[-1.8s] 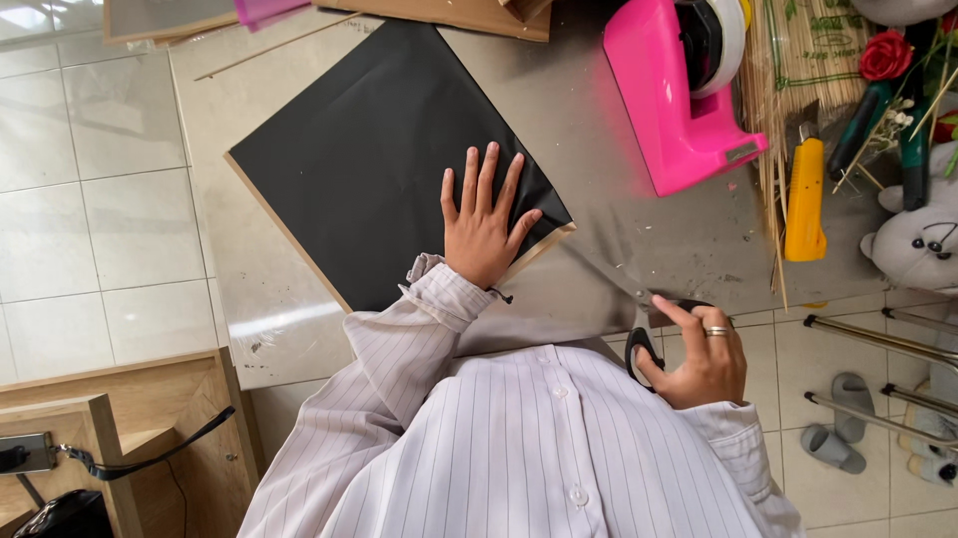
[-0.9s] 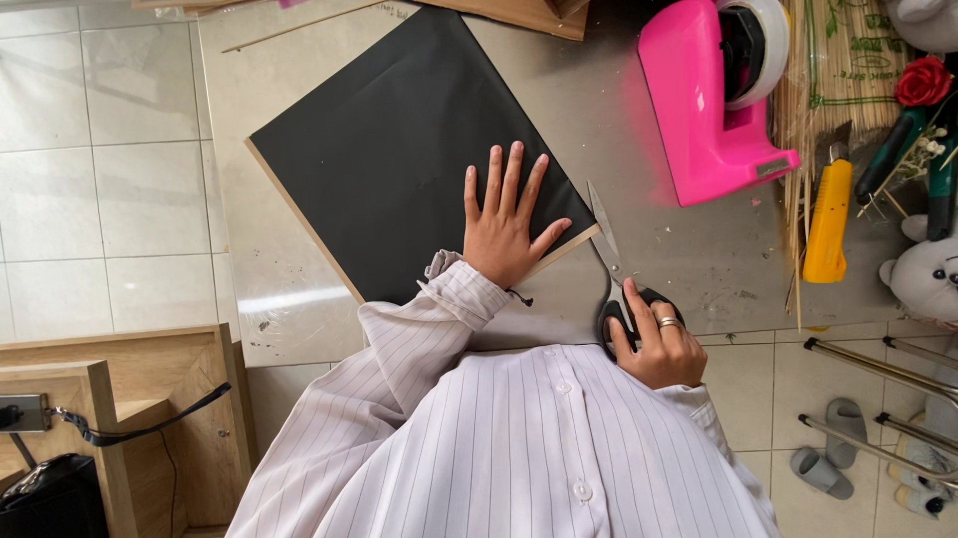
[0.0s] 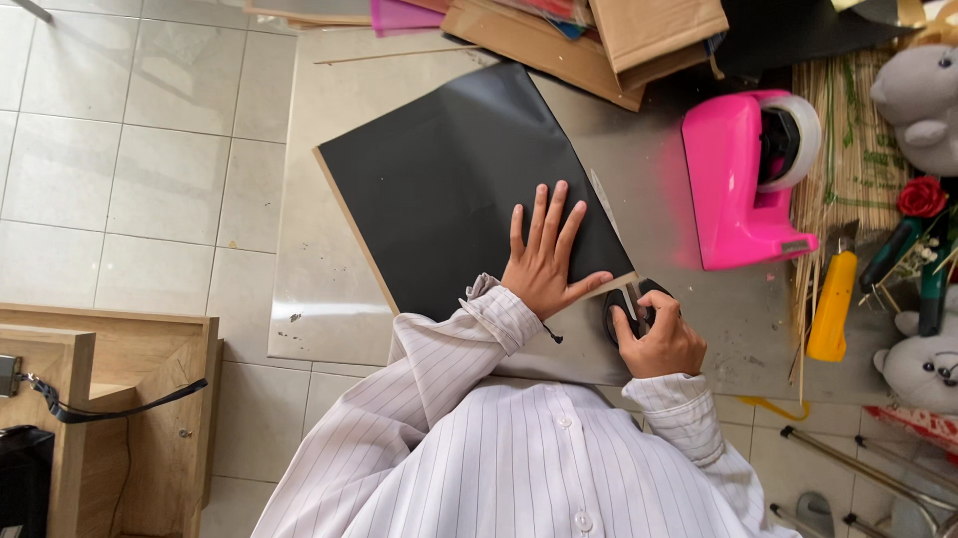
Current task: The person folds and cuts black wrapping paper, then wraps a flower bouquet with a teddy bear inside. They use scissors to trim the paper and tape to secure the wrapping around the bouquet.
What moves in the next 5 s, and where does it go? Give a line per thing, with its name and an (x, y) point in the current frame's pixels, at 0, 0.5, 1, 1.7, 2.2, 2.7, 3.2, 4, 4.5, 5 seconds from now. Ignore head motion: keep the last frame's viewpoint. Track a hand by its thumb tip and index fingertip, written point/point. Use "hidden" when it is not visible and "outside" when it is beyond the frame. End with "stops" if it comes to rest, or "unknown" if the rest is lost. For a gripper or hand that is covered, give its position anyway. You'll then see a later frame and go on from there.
black-handled scissors: (627, 284) (617, 251) (609, 166) (854, 219) (827, 220) (827, 238) stops
black gold-edged wrapping sheet: (472, 206) (462, 172) (455, 170) (473, 191) (487, 204) (490, 199) (515, 239) (536, 214) (560, 219) (541, 216)
black gold-edged wrapping sheet: hidden hidden hidden hidden hidden hidden (609, 159) (447, 107) (442, 148) (404, 168)
left hand: (617, 288)/(586, 208) (591, 317)/(573, 238) (586, 328)/(578, 245) (609, 311)/(619, 261) (607, 332)/(593, 317) (508, 347)/(517, 338) (444, 318)/(394, 302) (449, 145)/(444, 100) (420, 155)/(412, 116) (380, 196)/(362, 159)
right hand: (617, 319)/(646, 309) (609, 261)/(628, 268) (588, 181)/(622, 197) (839, 239)/(871, 238) (815, 247)/(827, 239) (579, 300)/(567, 258) (568, 325)/(550, 284) (556, 317)/(548, 267) (570, 311)/(573, 264) (560, 312)/(559, 264)

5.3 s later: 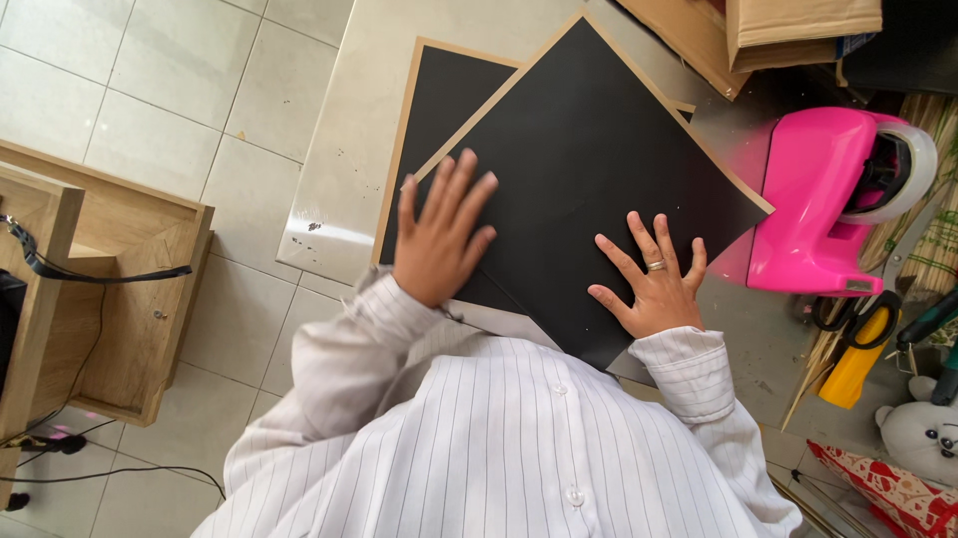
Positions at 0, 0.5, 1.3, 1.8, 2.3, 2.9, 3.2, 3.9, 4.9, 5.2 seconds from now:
black gold-edged wrapping sheet: (588, 191) (575, 179) (591, 166) (589, 175) (574, 190) (576, 158) (558, 162) (559, 152) (534, 181) (645, 182)
black gold-edged wrapping sheet: (457, 102) (457, 102) (443, 106) (438, 100) (436, 164) stops
left hand: (496, 232)/(491, 180) (510, 278)/(505, 220) (496, 260)/(506, 208) (480, 221)/(481, 165) (464, 196)/(457, 151) (477, 217)/(472, 176) (557, 244)/(546, 198) (541, 227)/(549, 212) (552, 220)/(520, 190) (553, 225)/(515, 185)
right hand: (593, 296)/(598, 247) (599, 277)/(600, 226) (561, 284)/(557, 235) (551, 301)/(543, 255) (527, 332)/(526, 263) (605, 251)/(609, 247) (569, 258)/(583, 225) (551, 264)/(551, 228) (589, 243)/(618, 194) (709, 223)/(724, 190)

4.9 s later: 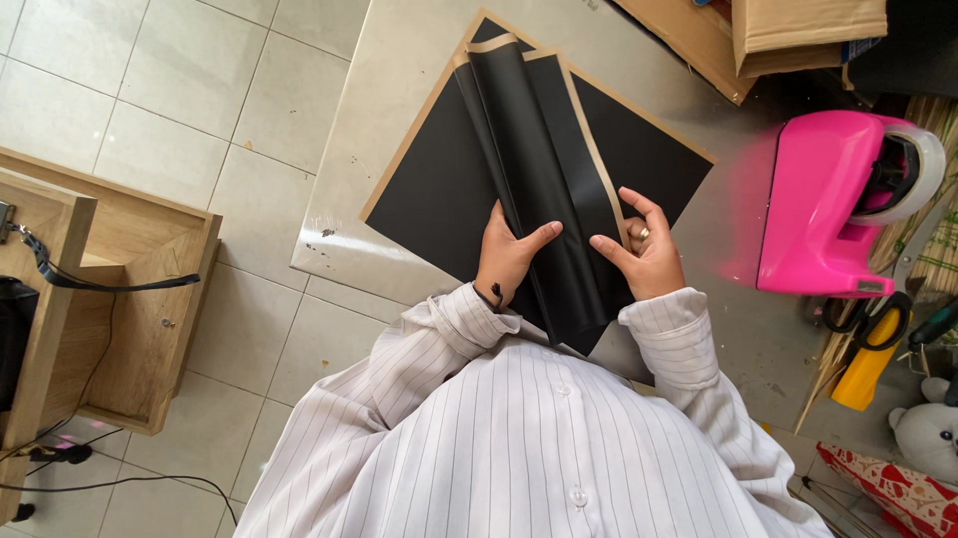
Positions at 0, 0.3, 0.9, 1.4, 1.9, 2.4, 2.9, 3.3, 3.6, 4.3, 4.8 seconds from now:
black gold-edged wrapping sheet: (546, 187) (658, 187) (580, 142) (547, 163) (543, 168) (531, 161) (560, 168) (573, 169) (581, 171) (632, 149) (584, 168)
left hand: (565, 225)/(532, 196) (567, 230)/(527, 190) (513, 206)/(576, 231) (562, 215)/(521, 197) (567, 219)/(529, 204) (570, 223)/(532, 206) (576, 233)/(546, 222) (565, 242)/(541, 227) (564, 241)/(542, 223) (581, 232)/(573, 209) (570, 226)/(554, 201)
right hand: (601, 247)/(629, 198) (722, 227)/(737, 194) (602, 263)/(593, 249) (617, 207)/(614, 227) (607, 230)/(621, 241) (581, 224)/(597, 237) (610, 213)/(625, 229) (619, 230)/(633, 244) (621, 238)/(633, 255) (634, 251)/(649, 257) (626, 227)/(626, 244)

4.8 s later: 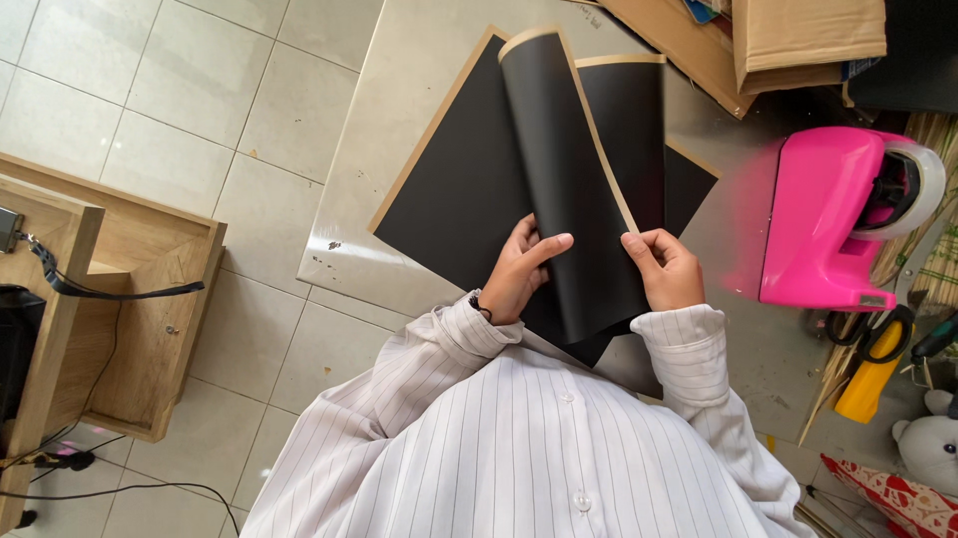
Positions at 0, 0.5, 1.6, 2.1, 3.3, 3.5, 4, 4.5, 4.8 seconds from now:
black gold-edged wrapping sheet: (587, 182) (579, 197) (475, 64) (473, 72) (487, 61) (511, 115) (501, 64) (491, 63) (482, 58)
flower bouquet with teddy bear: (810, 33) (810, 33) (638, 187) (632, 190) (645, 191) (681, 188) (654, 200) (635, 199) (629, 197)
left hand: (573, 241)/(557, 214) (573, 247)/(545, 220) (534, 177)/(497, 165) (550, 231)/(524, 206) (587, 244)/(582, 226) (574, 234)/(557, 238) (583, 253)/(553, 252) (553, 280)/(542, 269) (508, 281)/(510, 266)
right hand: (628, 240)/(628, 257) (752, 143)/(772, 136) (628, 353)/(683, 274) (614, 350)/(670, 277) (632, 353)/(698, 277) (650, 353)/(724, 281) (633, 367)/(697, 296) (622, 363)/(678, 289) (615, 358)/(672, 284)

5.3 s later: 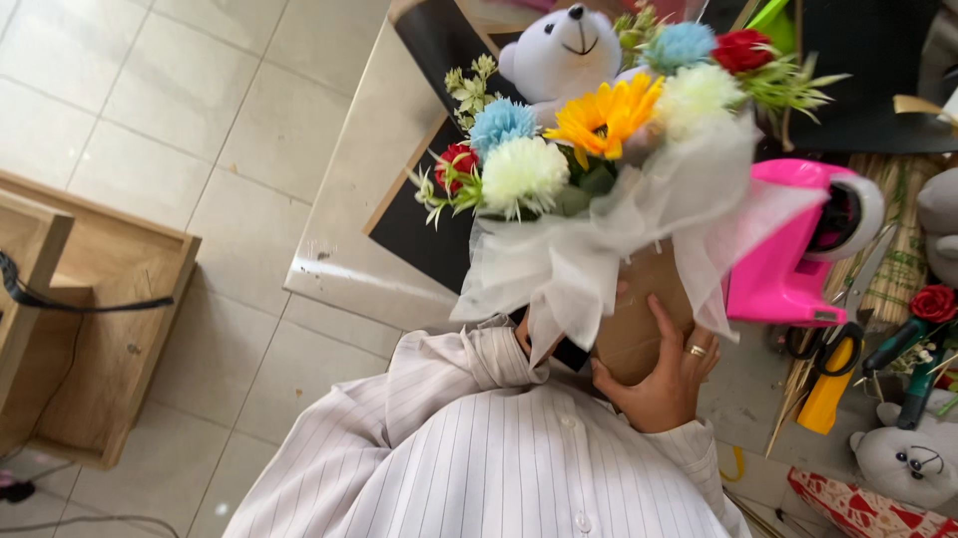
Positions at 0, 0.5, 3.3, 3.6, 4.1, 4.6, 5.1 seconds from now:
black gold-edged wrapping sheet: (446, 52) outside outside (505, 119) (506, 159) stops
flower bouquet with teddy bear: (606, 209) (726, 289) (667, 140) (780, 11) (720, 178) stops
left hand: (486, 303)/(500, 278) (459, 188)/(487, 173) (570, 183)/(583, 166) (528, 219)/(545, 223) (547, 274)/(566, 281) (553, 294)/(562, 312) (460, 217)/(509, 218)
right hand: (595, 368)/(656, 308) outside (652, 268)/(681, 231) (752, 121)/(749, 121) (556, 209)/(598, 165) (587, 197)/(602, 200) (496, 300)/(498, 302)

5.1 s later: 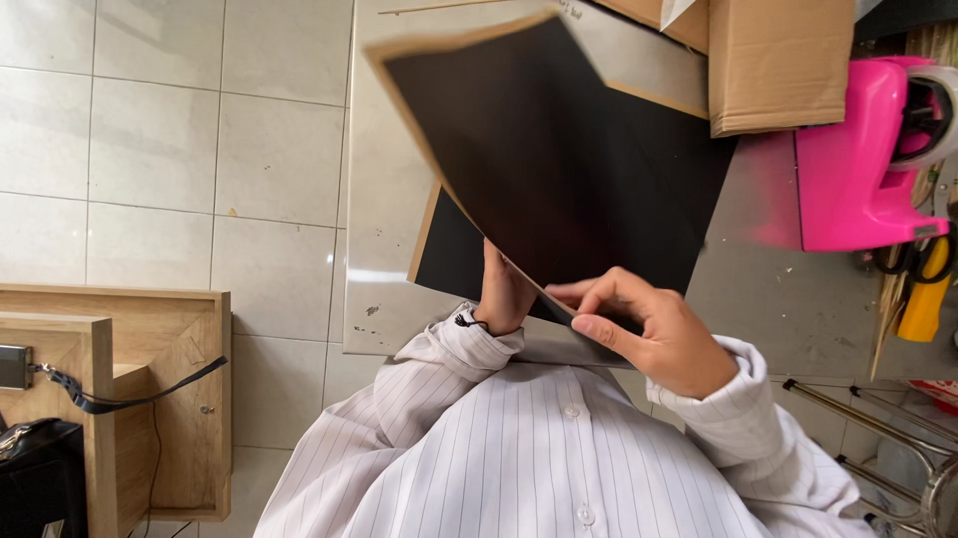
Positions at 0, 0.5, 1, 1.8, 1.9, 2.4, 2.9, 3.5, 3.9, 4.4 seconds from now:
black gold-edged wrapping sheet: (539, 164) (552, 191) (546, 197) (559, 191) (563, 187) (571, 184) (568, 183) (570, 194) (562, 205) (567, 204)
piece of clear tape: hidden hidden hidden hidden hidden (917, 222) (909, 248) (697, 292) (615, 286) (613, 286)
left hand: (500, 226)/(550, 210) (549, 240)/(502, 204) (559, 257)/(536, 208) (570, 245)/(546, 192) (570, 245)/(545, 192) (572, 247)/(546, 193) (572, 249)/(546, 195) (578, 249)/(547, 193) (591, 259)/(544, 190) (554, 239)/(494, 205)
right hand: (584, 323)/(585, 323) (585, 275)/(590, 275) (582, 282)/(595, 282) (934, 241)/(941, 233) (926, 240)/(939, 230) (925, 221)/(934, 226) (919, 253)/(919, 256) (712, 288)/(714, 290) (620, 289)/(629, 295) (617, 291)/(650, 290)

